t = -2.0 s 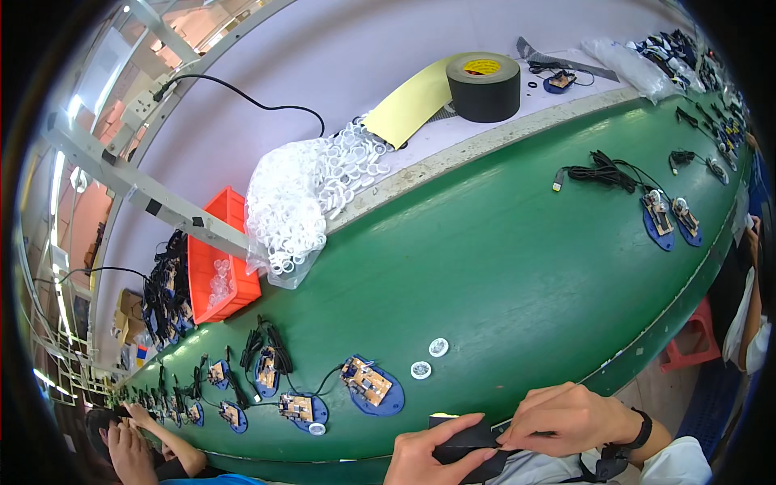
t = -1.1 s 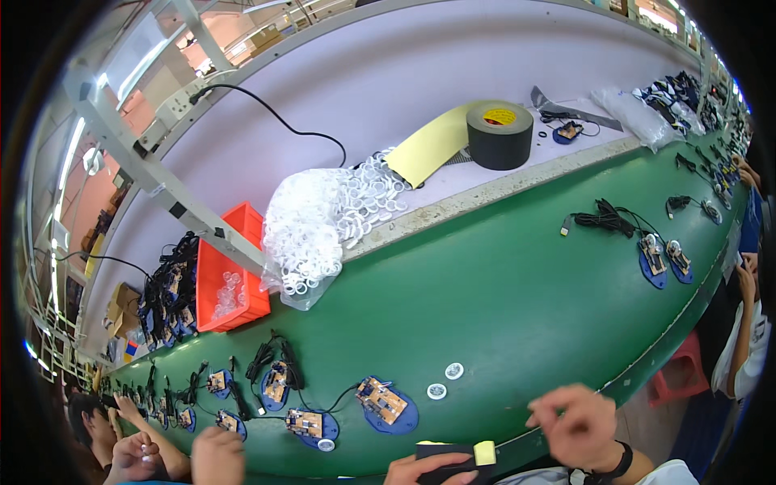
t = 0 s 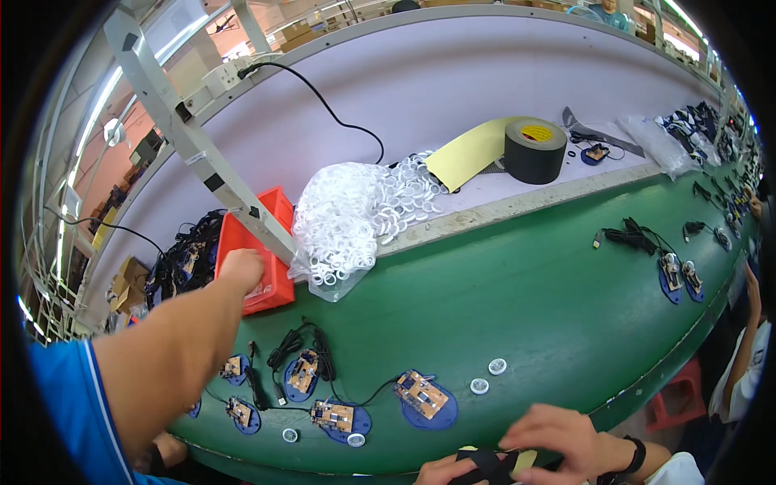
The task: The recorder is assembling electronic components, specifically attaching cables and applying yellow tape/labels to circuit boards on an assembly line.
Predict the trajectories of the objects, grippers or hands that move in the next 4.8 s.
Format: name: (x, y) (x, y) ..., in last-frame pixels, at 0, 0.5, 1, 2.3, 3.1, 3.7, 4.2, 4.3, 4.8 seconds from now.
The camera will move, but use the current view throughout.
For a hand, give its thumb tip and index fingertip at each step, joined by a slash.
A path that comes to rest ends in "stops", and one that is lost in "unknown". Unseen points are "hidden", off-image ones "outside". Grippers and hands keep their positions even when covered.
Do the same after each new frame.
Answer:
black tape strip with yellow backing: (495, 466) (508, 473) (504, 459) (494, 464) (502, 464) (504, 460) (523, 461) stops
blue mouse base with circuit board and cable: (426, 399) (426, 399) (426, 398) (441, 403) (455, 405) (464, 405) (492, 405) stops
white scroll wheel: (479, 386) (479, 386) (479, 386) (479, 386) (479, 386) (479, 386) (514, 362) (503, 374) (508, 380)
small black tape piece: hidden (497, 464) (455, 400) (462, 421) (468, 417) (473, 414) (499, 414) (502, 415) (510, 415)
left hand: (474, 481)/(475, 465) (493, 484)/(498, 462) (491, 452)/(477, 452) (477, 459)/(463, 461) (485, 459)/(471, 463) (483, 454)/(471, 445) (481, 458)/(469, 451) (508, 459)/(495, 453) (500, 456)/(488, 451)
right hand: (512, 470)/(503, 458) (501, 456)/(496, 452) (460, 394)/(455, 386) (469, 419)/(467, 413) (471, 406)/(464, 368) (541, 393)/(533, 358) (529, 389)/(513, 373) (513, 400)/(493, 387) (504, 402)/(502, 387)

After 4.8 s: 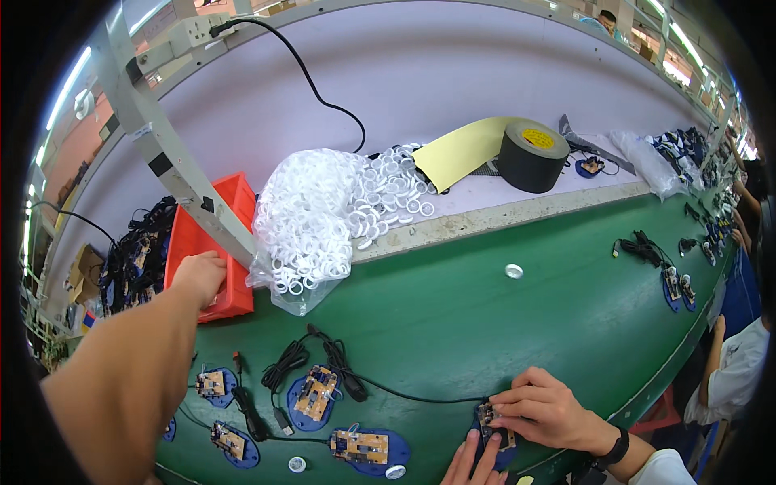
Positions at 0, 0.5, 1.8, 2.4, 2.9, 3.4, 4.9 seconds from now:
black tape strip with yellow backing: (523, 480) (531, 476) outside outside hidden hidden hidden
blue mouse base with circuit board and cable: (495, 430) (502, 427) (541, 404) (570, 393) stops
blue mouse base with circuit board and cable: (367, 449) (367, 449) (367, 449) (367, 449) (408, 473) (469, 434) (473, 450)
white scroll wheel: (507, 405) (506, 406) (547, 386) (589, 368) stops
white scroll wheel: (534, 388) (534, 388) hidden hidden (475, 386) hidden hidden
white scroll wheel: (395, 472) (395, 472) (395, 472) (435, 475) (446, 413) (437, 165) hidden
small black tape piece: (499, 434) (506, 433) (545, 408) (576, 394) stops
left hand: (493, 477)/(480, 473) (509, 474)/(494, 468) outside outside (393, 478)/(383, 468) (267, 226)/(263, 223) (410, 480)/(406, 478)
right hand: (497, 424)/(498, 410) (521, 411)/(525, 384) (528, 309)/(535, 300) (457, 474)/(448, 448) (450, 401)/(470, 392) (392, 176)/(400, 170) (488, 445)/(481, 418)

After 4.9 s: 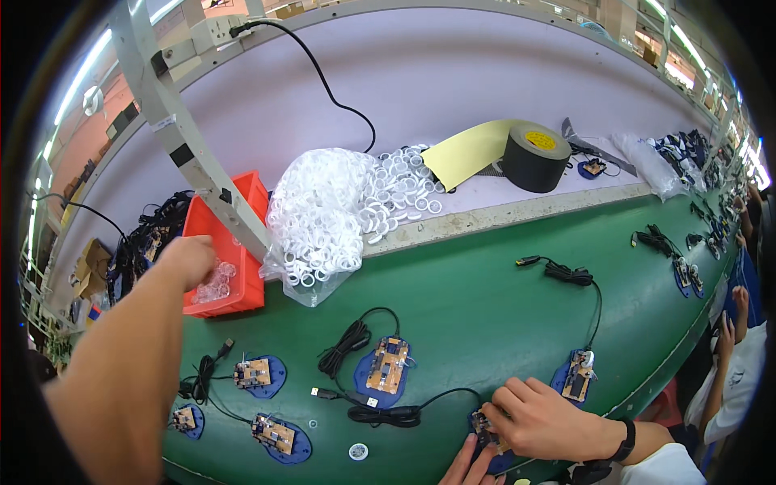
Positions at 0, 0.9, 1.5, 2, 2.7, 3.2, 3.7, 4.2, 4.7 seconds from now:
black tape strip with yellow backing: hidden outside outside outside outside outside outside (491, 476) outside
blue mouse base with circuit board and cable: (490, 434) (532, 436) stops
left hand: (426, 469)/(422, 467) outside outside outside outside/(445, 483) outside/(414, 450) outside/(401, 453) outside/(391, 452) outside/(421, 449)
right hand: (501, 434)/(494, 407) outside outside outside outside outside (519, 455)/(532, 458) outside outside

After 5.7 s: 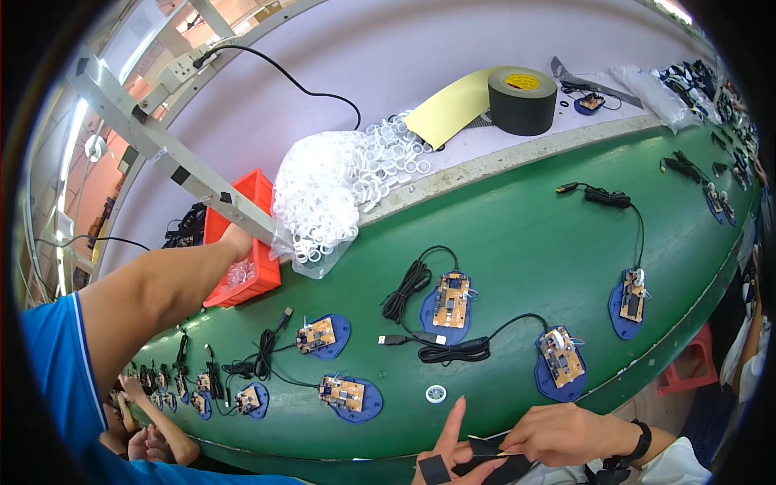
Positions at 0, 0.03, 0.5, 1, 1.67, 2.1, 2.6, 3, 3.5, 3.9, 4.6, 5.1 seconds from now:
black tape strip with yellow backing: (491, 457) (491, 457) (500, 456) (504, 431) (495, 451) (504, 454) (532, 455) (541, 450) (551, 436) (606, 435) (601, 432) (624, 418)
small black tape piece: hidden hidden hidden hidden hidden hidden hidden hidden hidden hidden (605, 405) (623, 382)
small black tape piece: (434, 469) (434, 469) (439, 466) (434, 451) (428, 465) hidden hidden hidden (486, 457) hidden hidden hidden
left hand: (498, 456)/(445, 400) (498, 457)/(445, 400) (499, 458)/(454, 401) (502, 451)/(455, 391) (496, 460)/(452, 404) (502, 460)/(485, 416) (504, 468)/(487, 419) (505, 469)/(491, 424) (532, 445)/(537, 437) (583, 451)/(586, 440) (583, 458)/(585, 403) (616, 438)/(622, 387)
right hand: (522, 448)/(525, 454) (521, 449)/(526, 453) (517, 446)/(525, 442) outside (507, 449)/(500, 441) (530, 452)/(519, 450) (532, 456)/(529, 446) (552, 421)/(557, 409) (567, 460)/(573, 454) (657, 362)/(649, 354) (613, 426)/(615, 406) (655, 344)/(653, 324)

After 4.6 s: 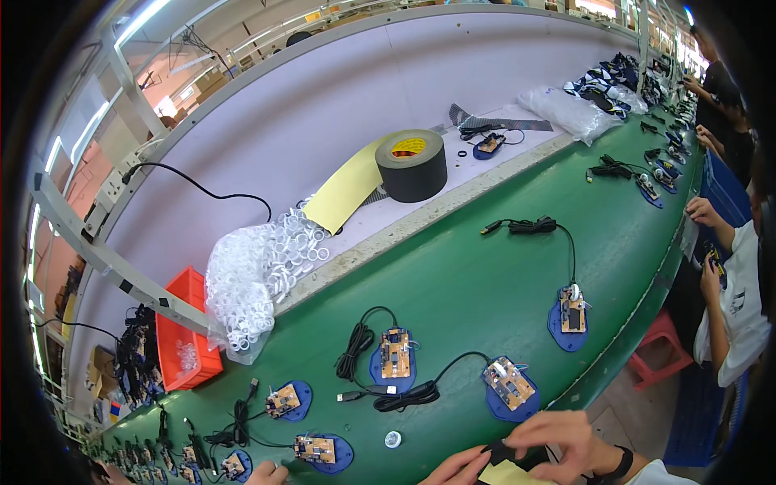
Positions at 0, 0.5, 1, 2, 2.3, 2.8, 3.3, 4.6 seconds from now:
black tape strip with yellow backing: (509, 472) (537, 454) (540, 444) (532, 441) (533, 437) (534, 434) (538, 435) (456, 434)
blue mouse base with circuit board and cable: (510, 387) (510, 387) (510, 387) (513, 394) (514, 390) (516, 384) (521, 378) (545, 307)
white scroll wheel: (501, 370) (501, 370) (501, 370) (508, 374) (509, 371) (513, 366) (517, 361) (529, 304)
small black tape piece: (500, 452) (523, 424) (541, 399) (520, 390) (521, 388) (520, 383) (525, 379) (554, 305)
left hand: outside/(485, 449) (533, 473)/(530, 426) (533, 461)/(536, 436) (522, 459)/(528, 435) (523, 452)/(529, 435) (505, 458)/(522, 398) (506, 455)/(526, 394) (450, 451)/(450, 434)
right hand: (514, 469)/(509, 452) (558, 384)/(553, 365) (549, 409)/(543, 392) (528, 389)/(532, 376) (528, 389)/(532, 376) (526, 391)/(534, 368) (525, 382)/(533, 339) (461, 409)/(449, 397)

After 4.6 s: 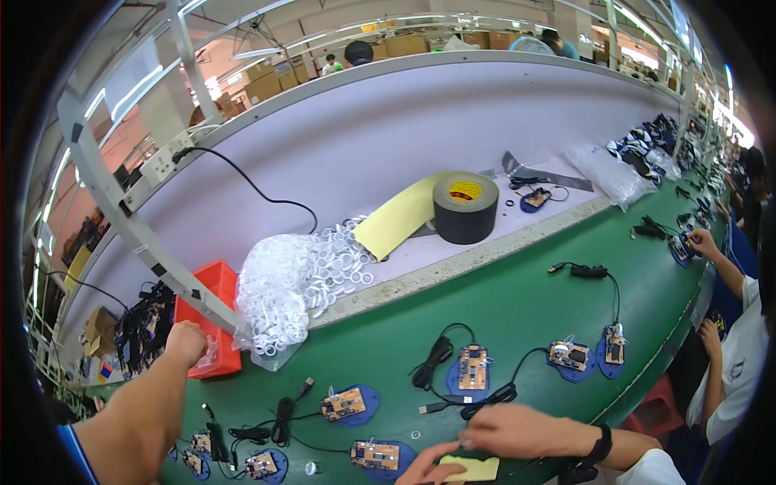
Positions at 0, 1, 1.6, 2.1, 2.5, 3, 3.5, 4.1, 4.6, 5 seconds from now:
black tape strip with yellow backing: (469, 469) hidden hidden outside outside outside outside (466, 481) stops
blue mouse base with circuit board and cable: (470, 372) (484, 409) (488, 409) (425, 435) (417, 428) (416, 429) (427, 424) (429, 420) (431, 420) (437, 421)
white scroll wheel: hidden (487, 389) (457, 400) (432, 408) (413, 414) (412, 413) (426, 408) (427, 405) (431, 405) (436, 405)
small black tape piece: hidden hidden hidden hidden outside (441, 429) (443, 437) (448, 434) (450, 429) (451, 426)
left hand: outside/(463, 469) outside/(476, 449) outside/(477, 439) outside/(384, 474) outside outside/(450, 468) outside/(453, 475) outside/(454, 472) outside/(436, 478) outside/(456, 475)
right hand: (475, 447)/(466, 434) (500, 409)/(490, 392) (507, 406)/(495, 385) (436, 430)/(421, 406) outside (455, 431)/(448, 427) (449, 438)/(442, 432) (462, 441)/(449, 433) (455, 428)/(451, 385) (463, 440)/(453, 395)

